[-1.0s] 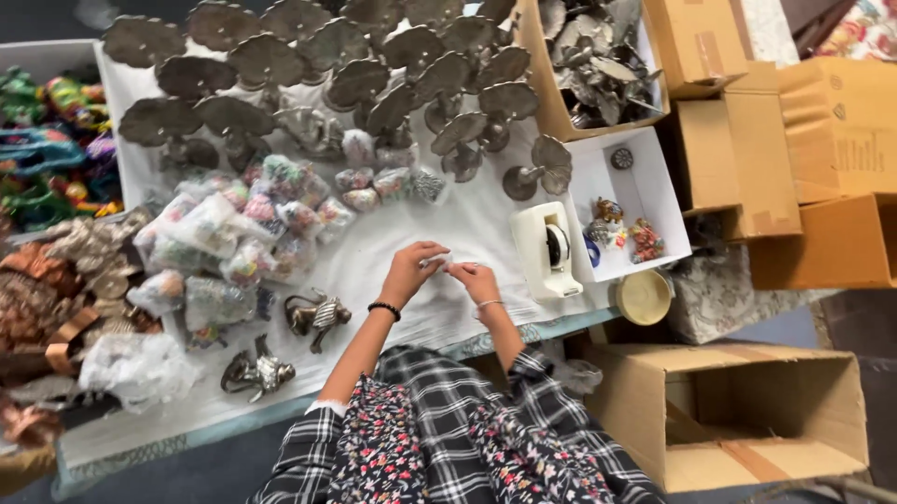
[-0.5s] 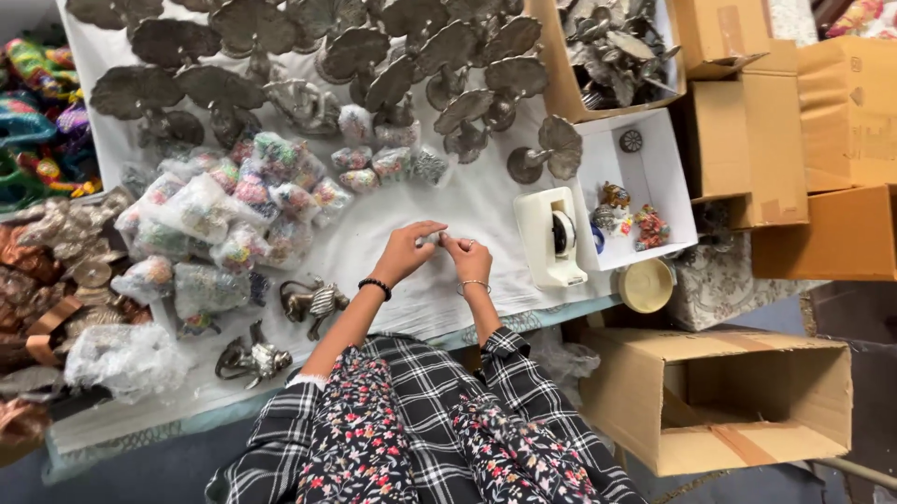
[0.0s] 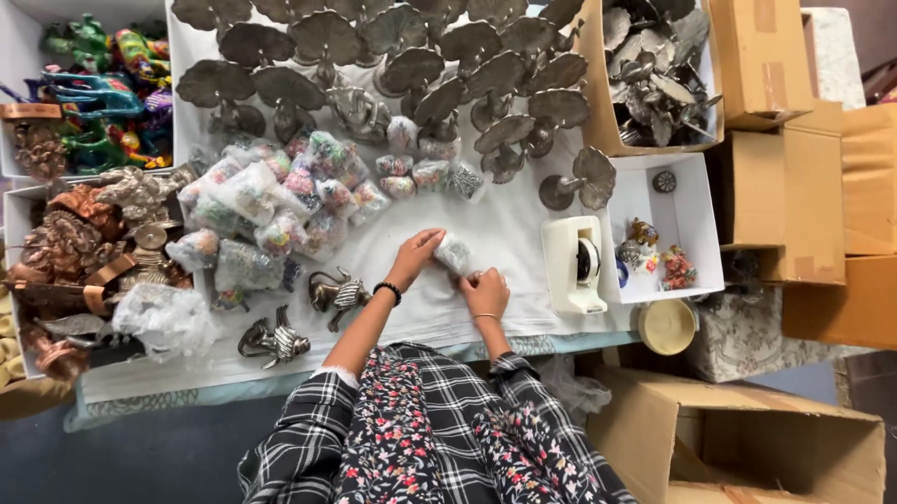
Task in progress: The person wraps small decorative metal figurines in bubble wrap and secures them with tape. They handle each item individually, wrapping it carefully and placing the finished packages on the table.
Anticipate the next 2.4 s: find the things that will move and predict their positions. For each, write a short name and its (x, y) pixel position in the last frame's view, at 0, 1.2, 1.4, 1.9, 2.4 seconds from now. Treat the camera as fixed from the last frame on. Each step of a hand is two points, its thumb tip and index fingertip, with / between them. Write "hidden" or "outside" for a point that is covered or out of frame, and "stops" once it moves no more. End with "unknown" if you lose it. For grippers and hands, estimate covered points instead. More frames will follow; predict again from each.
small bubble-wrapped grey figurine: (454, 255) (445, 265) (429, 262) (429, 252) hidden
small piece of clear bubble wrap: hidden hidden hidden (635, 217) (507, 198)
left hand: (439, 234)/(445, 231) (440, 277)/(424, 253) (425, 270)/(424, 246) (421, 247)/(419, 228) (466, 235)/(472, 219)
right hand: (461, 277)/(472, 284) (510, 270)/(502, 253) (635, 230)/(630, 220) (633, 225)/(634, 210) (477, 237)/(480, 214)

